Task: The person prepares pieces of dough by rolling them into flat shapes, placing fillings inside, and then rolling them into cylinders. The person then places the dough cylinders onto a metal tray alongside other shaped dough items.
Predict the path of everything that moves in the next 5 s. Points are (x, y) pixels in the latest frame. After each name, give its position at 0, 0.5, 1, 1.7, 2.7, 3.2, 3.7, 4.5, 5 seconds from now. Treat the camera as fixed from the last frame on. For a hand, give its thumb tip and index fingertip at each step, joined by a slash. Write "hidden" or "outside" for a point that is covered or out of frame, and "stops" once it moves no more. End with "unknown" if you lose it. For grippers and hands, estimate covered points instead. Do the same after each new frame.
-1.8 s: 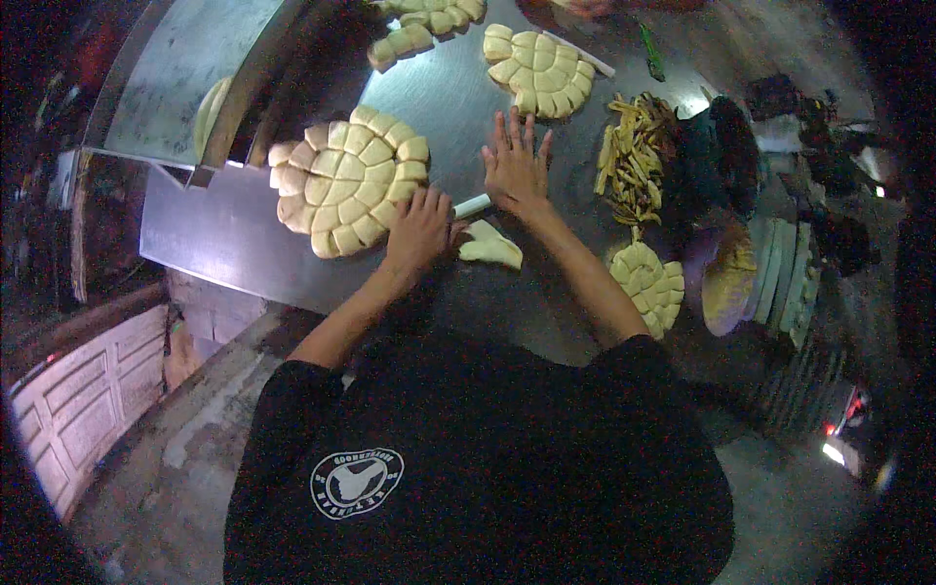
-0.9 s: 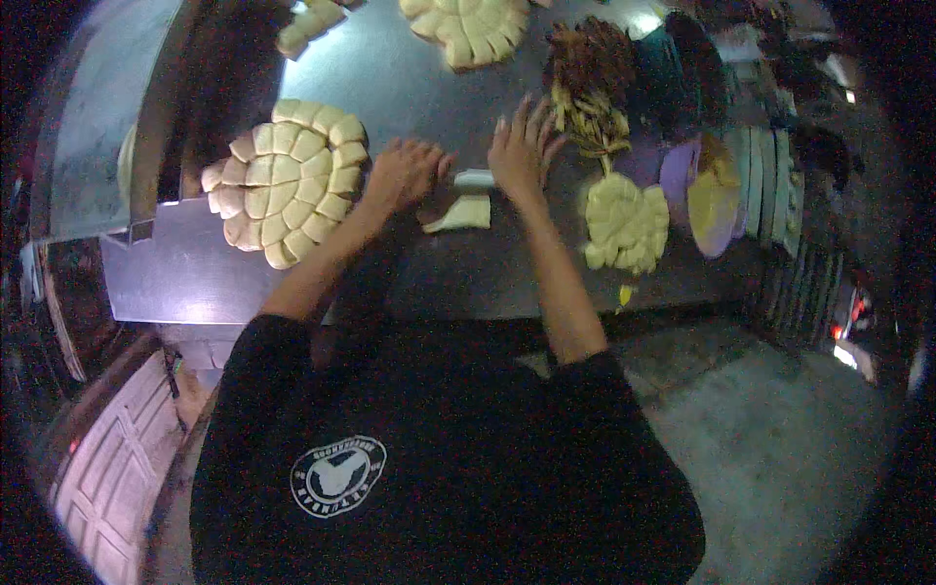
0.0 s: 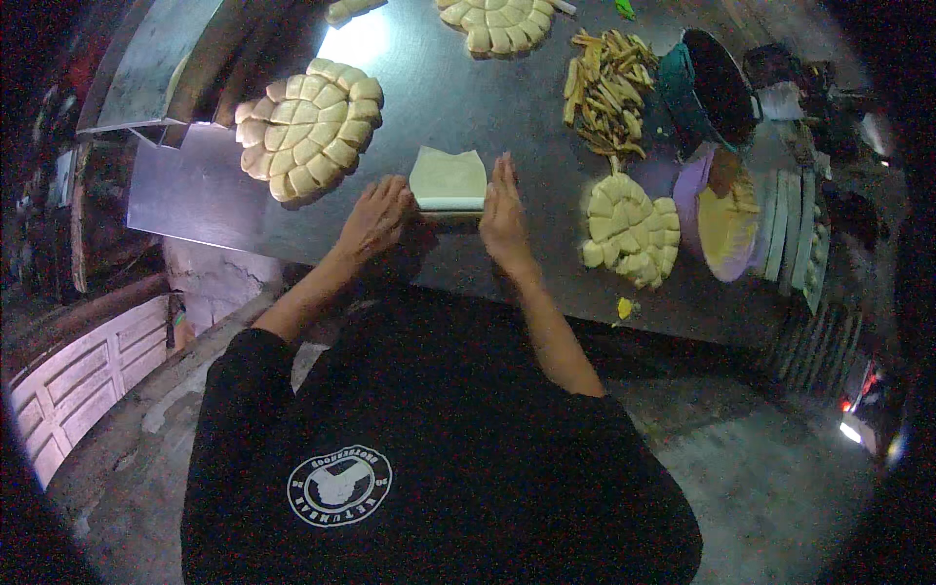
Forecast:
white rolling pin: (446, 203) (454, 144) (449, 174) (440, 216) (437, 65) stops
piece of pale dough: (448, 175) (448, 175) (448, 175) (448, 175) (449, 184) (456, 167) (449, 138) (377, 192) hidden
left hand: (407, 212)/(404, 189) (433, 103)/(417, 98) (419, 152)/(406, 130) (400, 228)/(394, 204) (444, 266)/(457, 232) (430, 217)/(414, 179) (436, 146)/(416, 113) (357, 189)/(349, 176) (356, 187)/(338, 174)
right hand: (486, 185)/(496, 156) (510, 85)/(540, 70) (486, 133)/(509, 104) (486, 199)/(500, 170) (478, 243)/(482, 206) (473, 207)/(492, 170) (466, 134)/(476, 107) (406, 248)/(428, 228) (593, 298)/(608, 288)

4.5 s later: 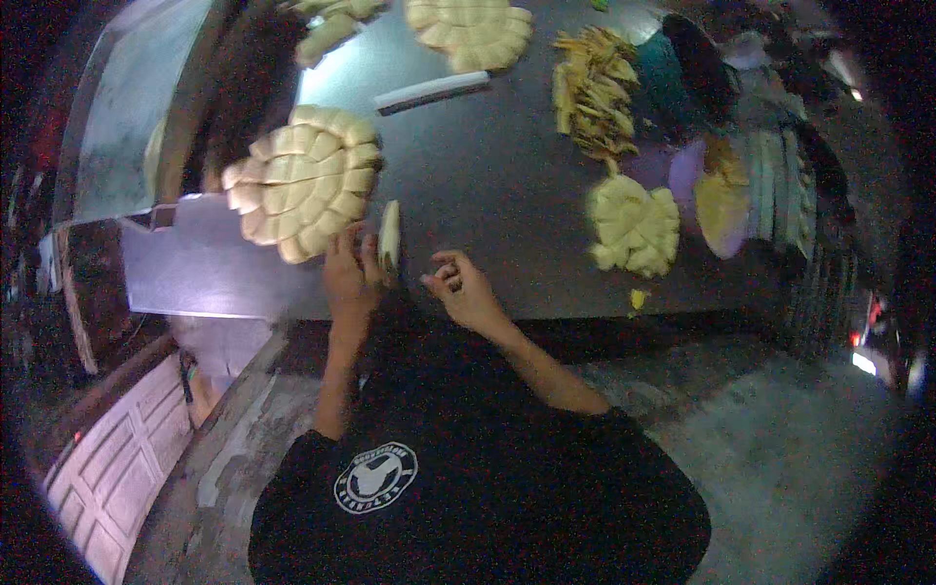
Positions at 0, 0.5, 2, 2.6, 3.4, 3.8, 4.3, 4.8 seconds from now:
piece of pale dough: (389, 237) hidden (368, 257) stops
piece of pale dough: hidden hidden (297, 70) (555, 239) (659, 277) (690, 90) (671, 91) (720, 188)
yellow banana strip: hidden hidden hidden hidden hidden hidden (633, 140) (736, 195)
left hand: (367, 237)/(355, 224) (362, 231)/(340, 221) (252, 281)/(243, 270) (541, 254)/(527, 229) (670, 293)/(665, 247) (601, 153)/(606, 136) (632, 153)/(632, 142) (723, 198)/(728, 185)
right hand: (425, 283)/(440, 257) (603, 289)/(615, 276) (288, 84)/(302, 61) (560, 274)/(553, 213) (698, 280)/(696, 248) (691, 96)/(693, 81) (686, 58)/(659, 68) (740, 180)/(726, 141)

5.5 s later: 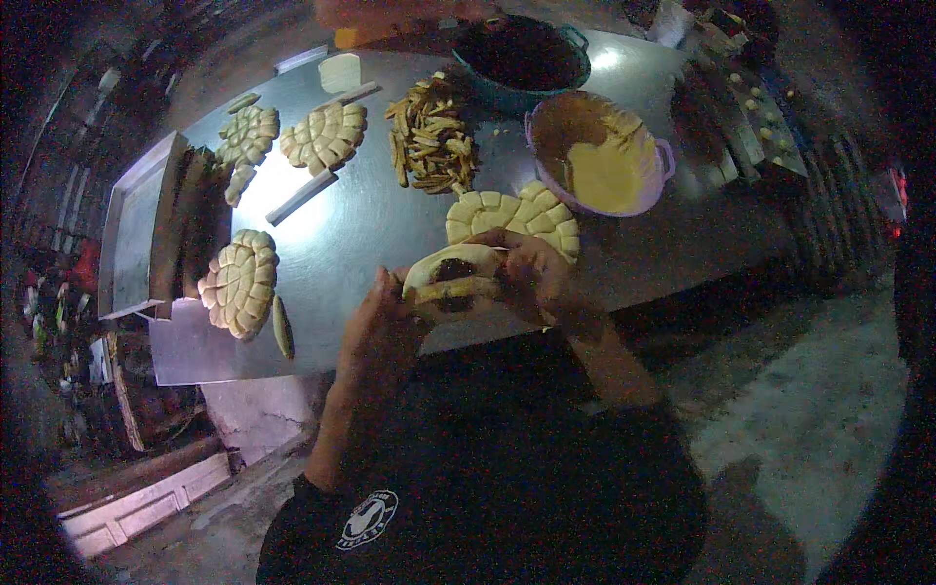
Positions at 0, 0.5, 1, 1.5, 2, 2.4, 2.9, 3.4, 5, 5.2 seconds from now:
white rolling pin: (301, 196) (301, 196) (301, 196) (301, 196) (301, 196) (301, 196) (299, 200) (341, 284) (360, 271) (365, 290)
piece of pale dough: (455, 281) (427, 317) (336, 306) (306, 275) (329, 271) (331, 269) (330, 277) stops
yellow banana strip: (453, 291) (433, 303) hidden hidden hidden hidden hidden hidden hidden hidden
left hand: (396, 273)/(433, 273) (405, 310)/(398, 298) (394, 317)/(386, 290) (339, 294)/(337, 280) (352, 280)/(311, 254) (350, 280)/(318, 251) (329, 283)/(309, 271) (332, 290)/(318, 282) (333, 264)/(317, 246) (340, 294)/(321, 273)
right hand: (507, 285)/(469, 252) (489, 308)/(468, 270) (413, 303)/(399, 268) (360, 284)/(362, 277) (376, 280)/(403, 255) (370, 269)/(390, 244) (316, 206)/(311, 189) (360, 279)/(350, 269) (380, 242)/(380, 208) (385, 262)/(387, 232)

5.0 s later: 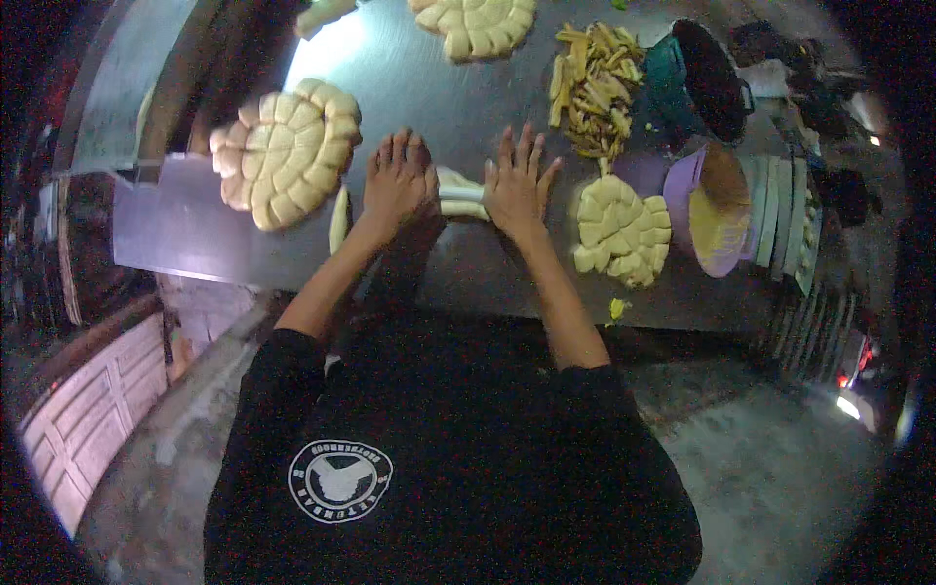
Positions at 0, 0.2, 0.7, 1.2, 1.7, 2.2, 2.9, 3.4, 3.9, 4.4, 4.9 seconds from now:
white rolling pin: (459, 193) (456, 217) (436, 191) (447, 175) (479, 173) (458, 214) (458, 210) (467, 160) (460, 200) (451, 228) (476, 150)
left hand: (424, 170)/(411, 138) (420, 208)/(404, 174) (411, 194)/(396, 183) (422, 178)/(420, 160) (465, 144)/(453, 137) (426, 188)/(411, 153) (419, 196)/(415, 173) (449, 153)/(432, 147) (426, 170)/(408, 137) (416, 236)/(405, 211) (447, 106)/(436, 90)
right hand: (494, 170)/(513, 134) (492, 196)/(507, 164) (450, 141)/(456, 103) (476, 186)/(470, 162) (521, 141)/(553, 119) (495, 178)/(515, 144) (491, 181)/(504, 150) (514, 99)/(541, 83) (496, 152)/(521, 121) (492, 215)/(497, 182) (512, 102)/(530, 76)

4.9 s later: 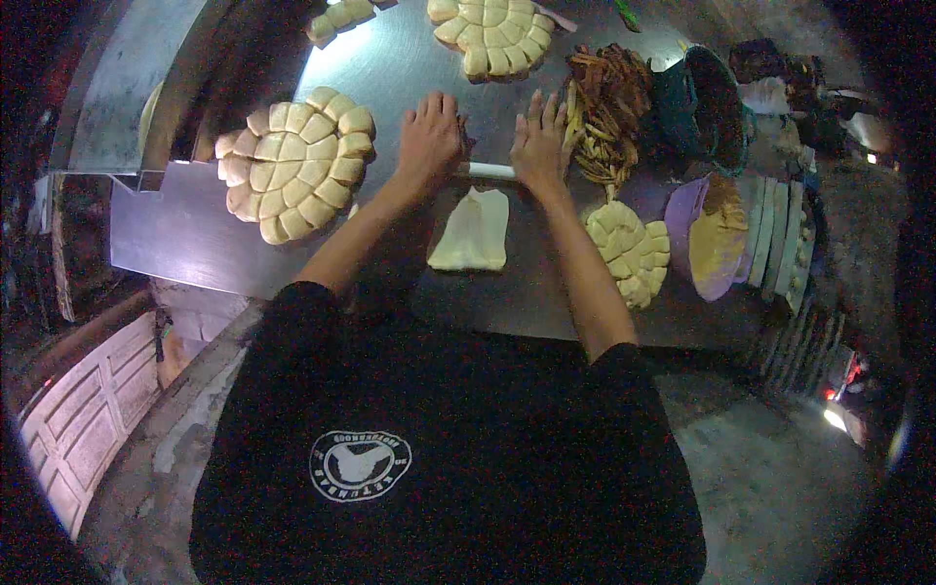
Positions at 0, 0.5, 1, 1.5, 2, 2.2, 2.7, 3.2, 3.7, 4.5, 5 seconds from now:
white rolling pin: (486, 170) (476, 82) stops
piece of pale dough: (471, 233) (465, 213) (464, 192) (465, 180) (375, 237) (346, 264) (353, 242) stops
piece of pale dough: hidden hidden hidden hidden hidden hidden hidden hidden hidden (326, 17) (345, 212)
left hand: (459, 124)/(449, 107) (459, 284)/(465, 239) (446, 223)/(431, 181) (451, 194)/(437, 155) (367, 248)/(369, 239) (343, 279)/(332, 264) (334, 258)/(327, 242) (452, 270)/(453, 238) (444, 251)/(450, 229) (253, 245)/(246, 228) (336, 230)/(316, 212)
right hand: (523, 123)/(542, 97) (468, 258)/(478, 218) (472, 223)/(488, 183) (478, 191)/(484, 158) (393, 209)/(389, 220) (356, 232)/(330, 233) (427, 209)/(406, 184) (558, 303)/(565, 285) (467, 290)/(481, 254) (322, 42)/(307, 40) (354, 223)/(344, 194)

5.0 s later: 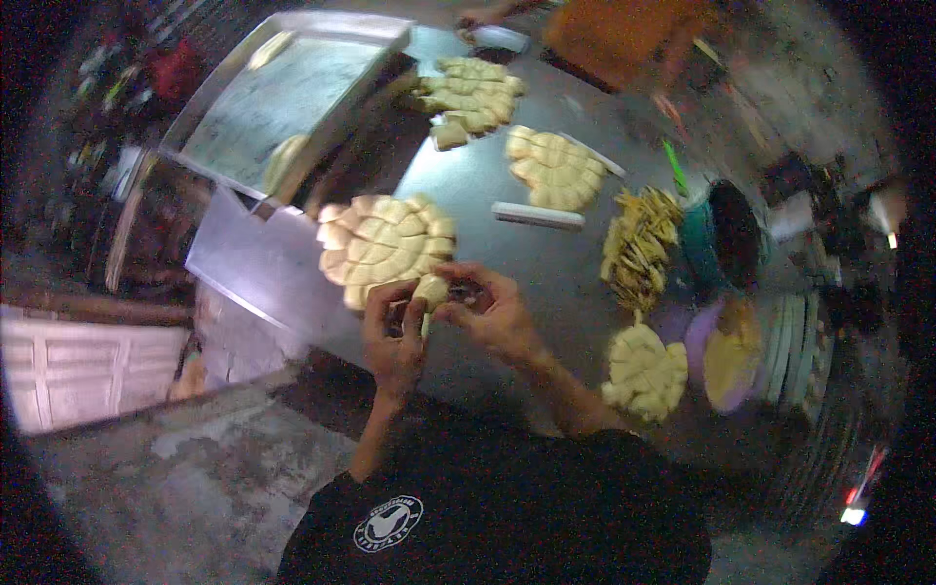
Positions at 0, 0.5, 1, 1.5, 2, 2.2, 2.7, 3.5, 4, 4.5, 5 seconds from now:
piece of pale dough: (431, 290) (681, 438) (680, 415) (706, 320) (714, 252) (722, 279) (688, 400) (665, 438) (590, 387) (518, 350) (518, 347)
yellow banana strip: hidden hidden hidden hidden (631, 307) (671, 305) (677, 410) (663, 437) hidden hidden hidden
left hand: (421, 302)/(408, 285) (646, 500)/(670, 459) (666, 431)/(680, 381) (588, 296)/(606, 283) (621, 312)/(626, 302) (660, 315)/(661, 306) (678, 388)/(669, 380) (663, 454)/(665, 408) (578, 392)/(584, 374) (514, 347)/(515, 337) (503, 328)/(484, 290)
right hand: (438, 298)/(434, 276) (664, 447)/(666, 398) (703, 427)/(697, 381) (705, 235)/(705, 226) (727, 233)/(706, 237) (738, 276)/(725, 257) (702, 400)/(704, 367) (674, 451)/(683, 427) (599, 389)/(594, 362) (528, 351)/(534, 350) (523, 337)/(548, 327)

